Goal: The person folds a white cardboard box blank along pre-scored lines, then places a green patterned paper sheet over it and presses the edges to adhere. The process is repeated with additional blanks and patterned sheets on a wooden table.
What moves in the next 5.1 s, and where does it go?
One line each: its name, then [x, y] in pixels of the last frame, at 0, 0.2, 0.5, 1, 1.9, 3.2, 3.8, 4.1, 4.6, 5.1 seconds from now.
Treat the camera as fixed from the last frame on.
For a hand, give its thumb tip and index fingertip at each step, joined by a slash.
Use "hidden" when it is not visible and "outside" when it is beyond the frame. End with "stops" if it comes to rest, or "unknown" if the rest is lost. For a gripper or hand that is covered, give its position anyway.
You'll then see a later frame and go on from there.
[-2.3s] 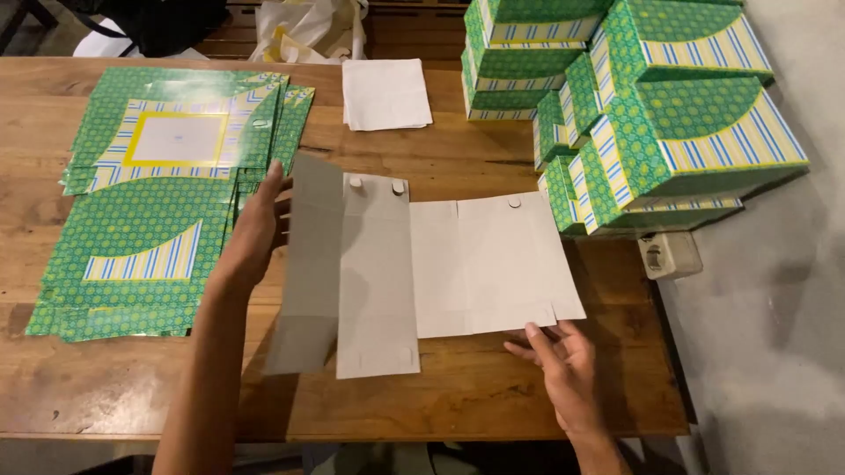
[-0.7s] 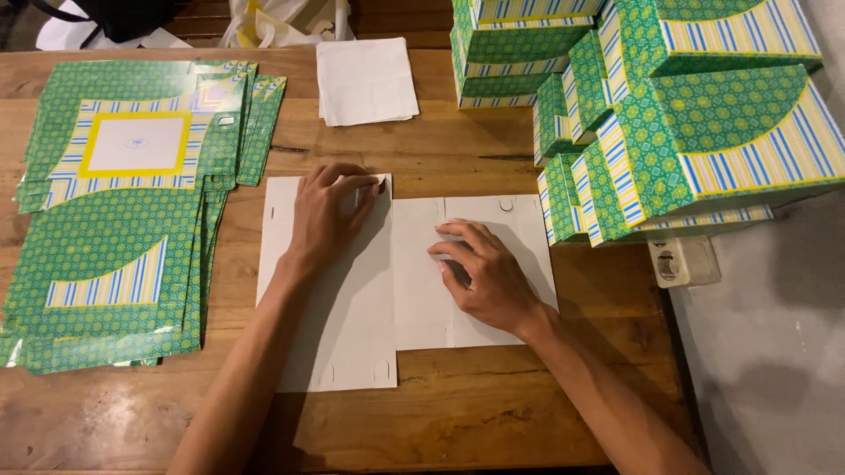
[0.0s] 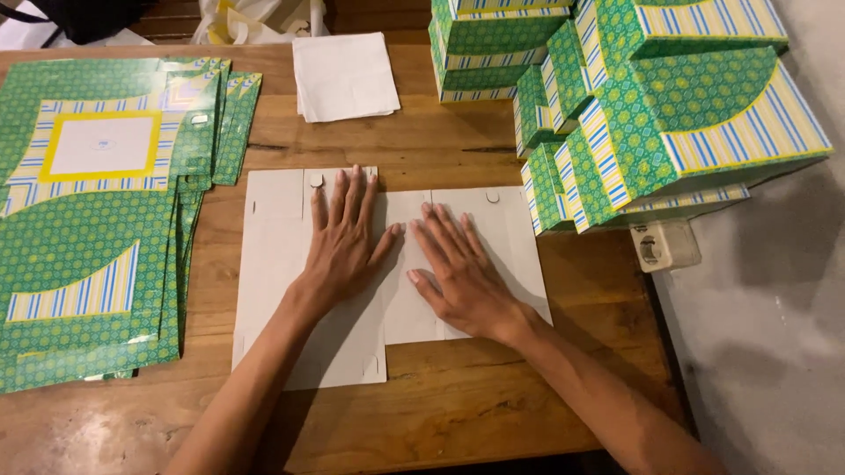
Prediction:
white and green patterned cardboard box blank: [389, 268] [381, 262] [377, 256] [378, 261] [382, 276] [380, 284] [364, 330] [364, 345] [371, 358] [374, 356]
left hand: [397, 225]/[375, 180] [393, 221]/[365, 168] [391, 217]/[362, 168] [394, 220]/[366, 170] [395, 234]/[353, 192] [374, 329]/[338, 259] [348, 358]/[287, 294] [347, 373]/[287, 307] [398, 363]/[352, 305] [404, 364]/[366, 301]
right hand: [410, 274]/[411, 226] [420, 267]/[434, 215] [435, 251]/[453, 203] [443, 246]/[463, 202] [436, 249]/[451, 201] [440, 253]/[449, 201] [430, 309]/[443, 254] [458, 359]/[465, 300] [442, 361]/[457, 302] [489, 350]/[484, 297]

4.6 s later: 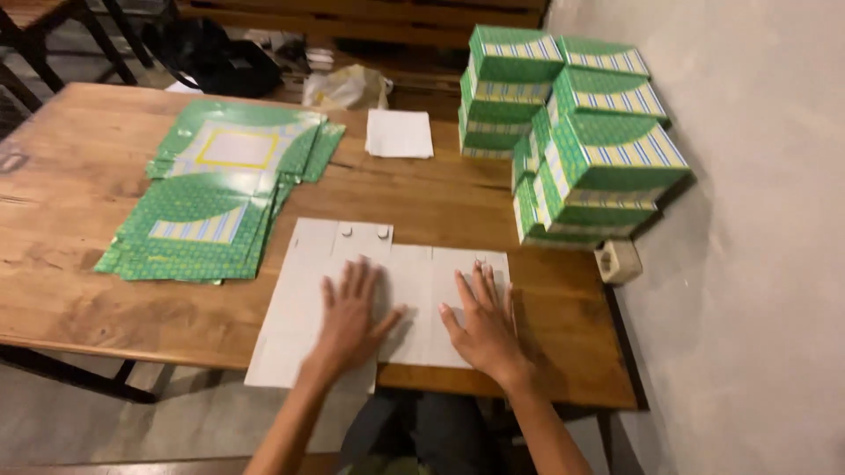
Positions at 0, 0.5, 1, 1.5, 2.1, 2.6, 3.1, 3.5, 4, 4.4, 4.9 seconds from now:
left hand: [406, 311]/[380, 266] [411, 306]/[392, 259] [413, 308]/[394, 264] [443, 371]/[430, 284] [464, 393]/[473, 329] [458, 398]/[468, 341] [451, 393]/[463, 363] [442, 369]/[457, 356] [453, 405]/[458, 356] [445, 366]/[460, 353] [463, 364]/[458, 313]
right hand: [439, 306]/[456, 274] [475, 307]/[476, 271] [511, 295]/[518, 273] [511, 298]/[509, 278] [513, 297]/[513, 278] [516, 338]/[519, 309] [519, 337]/[518, 313] [540, 330]/[537, 312] [537, 334]/[537, 313] [538, 333]/[539, 313] [530, 336]/[527, 305]

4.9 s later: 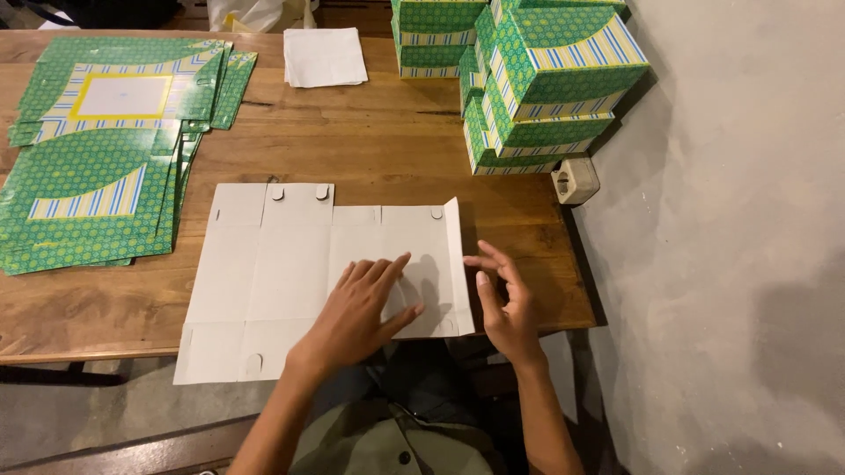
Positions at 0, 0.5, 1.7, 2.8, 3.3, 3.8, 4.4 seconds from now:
left hand: [417, 311]/[407, 258] [446, 310]/[442, 237] [450, 313]/[435, 224] [434, 266]/[436, 221] stops
right hand: [484, 273]/[479, 241] [459, 287]/[442, 255] [443, 218]/[468, 190] [448, 293]/[469, 246] [442, 227]/[468, 201] [440, 226]/[468, 201] [446, 293]/[464, 250]

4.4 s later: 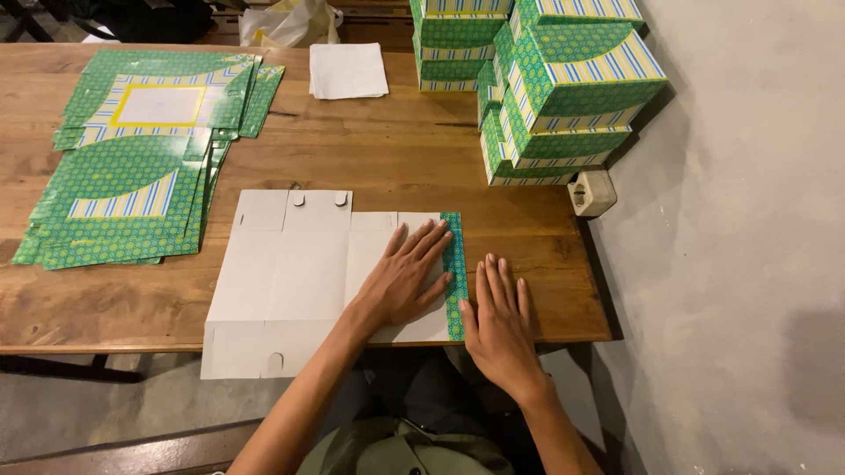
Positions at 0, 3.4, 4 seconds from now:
white and green patterned cardboard box blank: [350, 274] [348, 293] [345, 290]
left hand: [452, 276]/[453, 232] [287, 399]/[255, 305] [227, 377]/[229, 341]
right hand: [461, 302]/[480, 261] [691, 396]/[634, 383] [485, 302]/[438, 300]

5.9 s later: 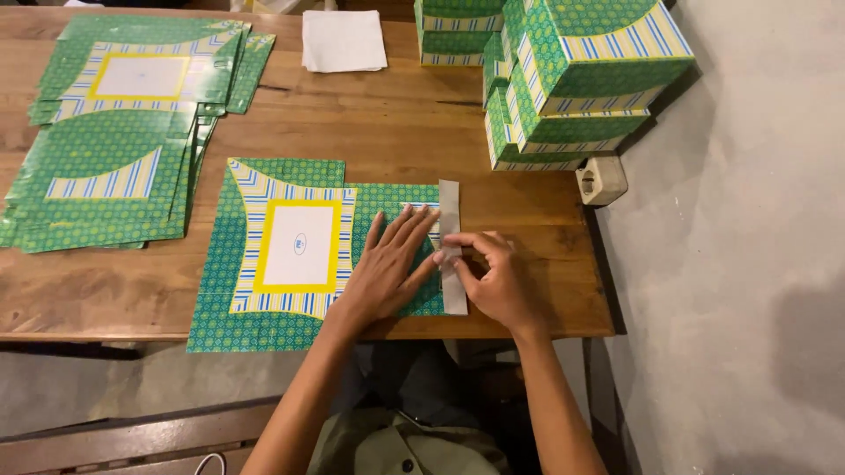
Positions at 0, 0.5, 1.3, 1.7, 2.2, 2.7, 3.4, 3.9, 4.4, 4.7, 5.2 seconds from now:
white and green patterned cardboard box blank: [349, 249] [348, 250] [349, 251] [349, 252] [349, 253] [351, 253] [350, 252] [350, 252] [347, 252] [346, 253] [353, 266]
left hand: [446, 260]/[441, 216] [452, 275]/[452, 233] [452, 276]/[453, 234] [453, 277]/[452, 235] [452, 277]/[450, 236] [453, 278]/[451, 236] [453, 276]/[450, 235] [451, 276]/[450, 234] [451, 280]/[438, 207] [399, 240]/[386, 203] [411, 379]/[413, 360]
right hand: [458, 264]/[447, 240] [464, 293]/[481, 255] [464, 205]/[495, 180] [459, 250]/[487, 216] [457, 290]/[487, 252] [459, 234]/[488, 205] [454, 239]/[485, 206] [459, 293]/[472, 224] [461, 230]/[481, 206] [464, 276]/[436, 263] [474, 262]/[466, 256]

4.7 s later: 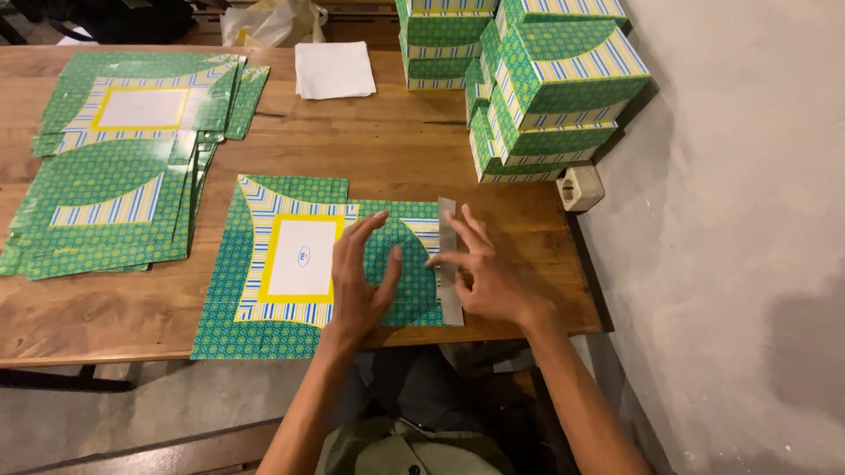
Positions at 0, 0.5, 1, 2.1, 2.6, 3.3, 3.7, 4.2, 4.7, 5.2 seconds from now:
white and green patterned cardboard box blank: [346, 264] [355, 275] [308, 295] [373, 208] [371, 213] [367, 218] stops
left hand: [396, 249]/[383, 215] [413, 383]/[414, 365] [378, 358]/[296, 336] [409, 278]/[396, 232] [404, 274]/[399, 237] [411, 318]/[387, 253] [409, 325]/[388, 257] [404, 314]/[384, 257] [402, 311]/[380, 256] [404, 314]/[386, 259]
right hand: [458, 282]/[431, 271] [468, 265]/[460, 260] [470, 292]/[464, 263] [407, 334]/[392, 310] [435, 325]/[423, 311] [415, 321]/[412, 280] [415, 317]/[414, 278] [413, 302]/[413, 275] [419, 325]/[410, 279] [413, 296]/[413, 277]

